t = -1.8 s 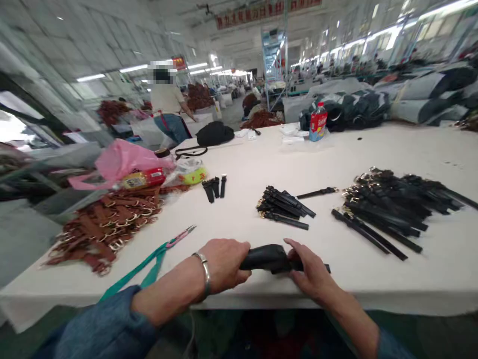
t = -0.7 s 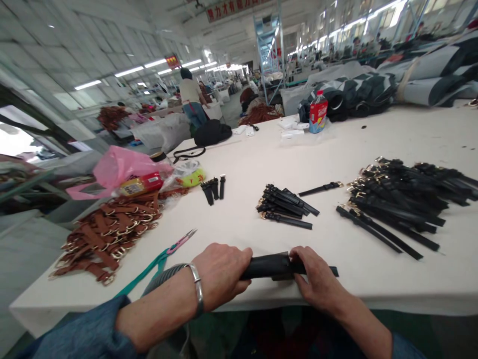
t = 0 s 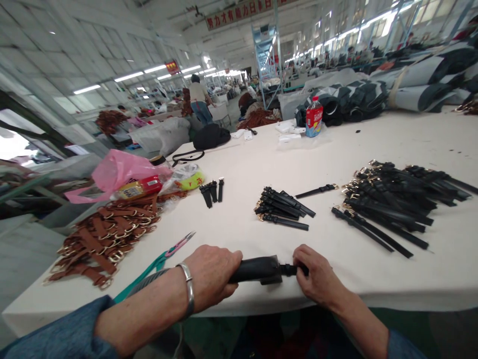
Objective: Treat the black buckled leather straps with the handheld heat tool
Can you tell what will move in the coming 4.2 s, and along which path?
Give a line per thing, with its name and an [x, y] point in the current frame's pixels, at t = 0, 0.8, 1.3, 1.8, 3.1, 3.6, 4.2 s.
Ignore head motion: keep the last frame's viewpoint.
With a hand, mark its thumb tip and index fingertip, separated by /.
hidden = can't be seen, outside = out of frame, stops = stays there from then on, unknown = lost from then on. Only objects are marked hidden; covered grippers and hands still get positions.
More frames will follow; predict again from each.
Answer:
black handheld heat tool: [254, 269] [259, 271] [263, 271] [263, 271] [257, 275] [248, 278] [245, 279]
left hand: [235, 282]/[234, 272] [238, 281]/[240, 272] [241, 278]/[243, 269] [242, 281]/[243, 270] [237, 296]/[234, 285] [230, 296]/[226, 286] [224, 297]/[222, 288]
right hand: [301, 271]/[294, 269] [298, 273]/[290, 270] [298, 272]/[290, 271] [298, 272]/[292, 269] [297, 285]/[295, 283] [298, 285]/[297, 285] [298, 285]/[298, 290]

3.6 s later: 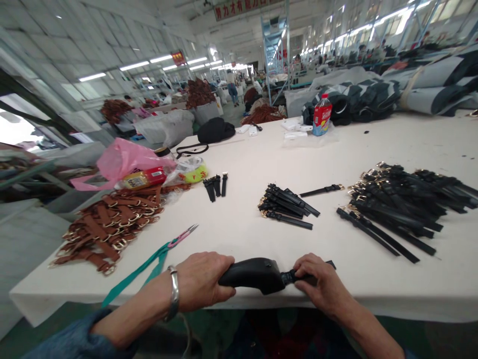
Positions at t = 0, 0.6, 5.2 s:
black buckled leather strap: [322, 190] [322, 190] [331, 173]
right hand: [300, 283]/[299, 283] [300, 283]/[301, 287] [326, 177]/[328, 173]

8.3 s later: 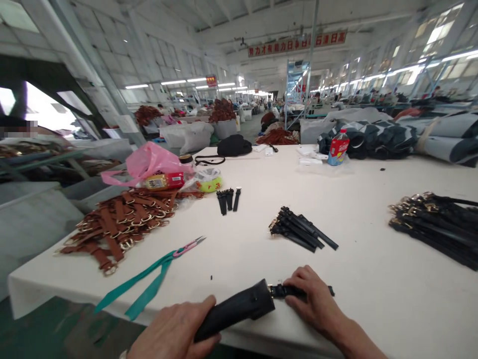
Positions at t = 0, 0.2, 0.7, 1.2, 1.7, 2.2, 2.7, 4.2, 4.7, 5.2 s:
black handheld heat tool: hidden [247, 293] [248, 292] [254, 288] [253, 292] [249, 288] [257, 273] [279, 280] [274, 276] [263, 272]
right hand: [293, 300]/[285, 291] [296, 299]/[288, 291] [300, 298]/[291, 292] [305, 299]/[296, 291] [305, 300]/[297, 292] [306, 304]/[298, 295] [307, 304]/[299, 293] [312, 304]/[307, 295] [313, 305]/[310, 298] [306, 301]/[305, 297]

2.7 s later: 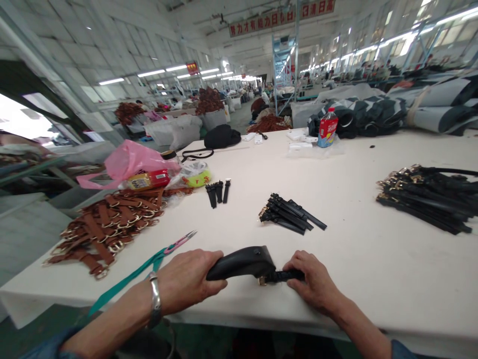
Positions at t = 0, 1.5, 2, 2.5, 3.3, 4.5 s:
black handheld heat tool: [241, 262] [263, 267] [258, 264] [247, 260] [259, 280] [248, 293]
left hand: [222, 284]/[218, 278] [245, 282]/[240, 272] [243, 281]/[237, 272] [228, 279]/[221, 271] [238, 298]/[234, 287] [227, 313]/[225, 303]
right hand: [295, 284]/[287, 276] [300, 284]/[294, 276] [300, 285]/[297, 279] [294, 282]/[293, 278] [297, 287]/[295, 286] [293, 285]/[294, 285]

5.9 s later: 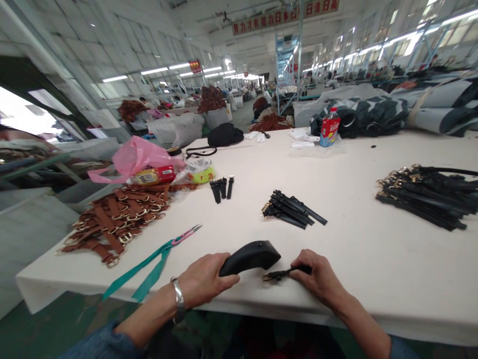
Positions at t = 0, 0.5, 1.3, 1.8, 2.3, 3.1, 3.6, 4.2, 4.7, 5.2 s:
black handheld heat tool: [249, 256] [234, 267] [240, 267] [238, 262] [239, 263] [210, 275] [212, 281] [215, 289] [252, 274] [261, 264]
black buckled leather strap: [291, 271] [288, 267] [292, 267] [288, 265] [287, 268] [359, 241] [405, 223] stops
black buckled leather strap: hidden hidden hidden hidden hidden hidden [317, 203] [294, 266] [297, 264] [298, 263]
left hand: [238, 277]/[231, 276] [218, 287]/[212, 280] [221, 287]/[218, 279] [223, 282]/[220, 275] [223, 282]/[222, 274] [196, 297]/[192, 281] unknown
right hand: [294, 272]/[293, 272] [290, 261]/[290, 267] [292, 269]/[290, 262] [285, 272]/[284, 267] [282, 274]/[280, 269] [346, 203]/[348, 192] [317, 203]/[317, 205] [309, 265]/[296, 266] [292, 270]/[283, 264] [298, 271]/[288, 261]

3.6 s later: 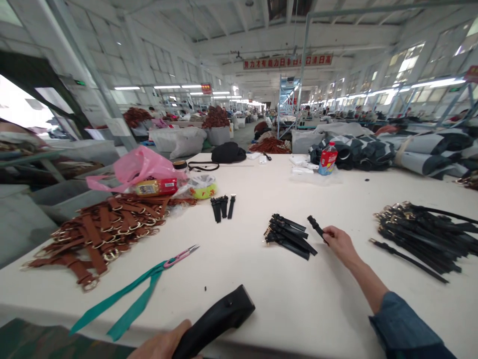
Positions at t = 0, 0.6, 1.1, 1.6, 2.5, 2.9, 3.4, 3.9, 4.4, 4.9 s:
black handheld heat tool: [211, 316] [214, 327] [260, 310] [269, 299] [264, 294] [268, 290] [262, 288] [258, 285] [259, 278] [240, 307]
black buckled leather strap: [323, 233] [301, 303] [305, 301] [306, 300] [307, 301] [309, 301] [307, 301] [306, 301] [303, 302] [302, 310]
right hand: [323, 233]/[322, 235] [317, 303]/[303, 303] [300, 308]/[290, 300] [306, 309]/[296, 297] [311, 310]/[301, 302] [312, 310]/[300, 299] [311, 311]/[301, 300] [312, 312]/[302, 302] [306, 307]/[301, 304] [304, 316]/[303, 318]

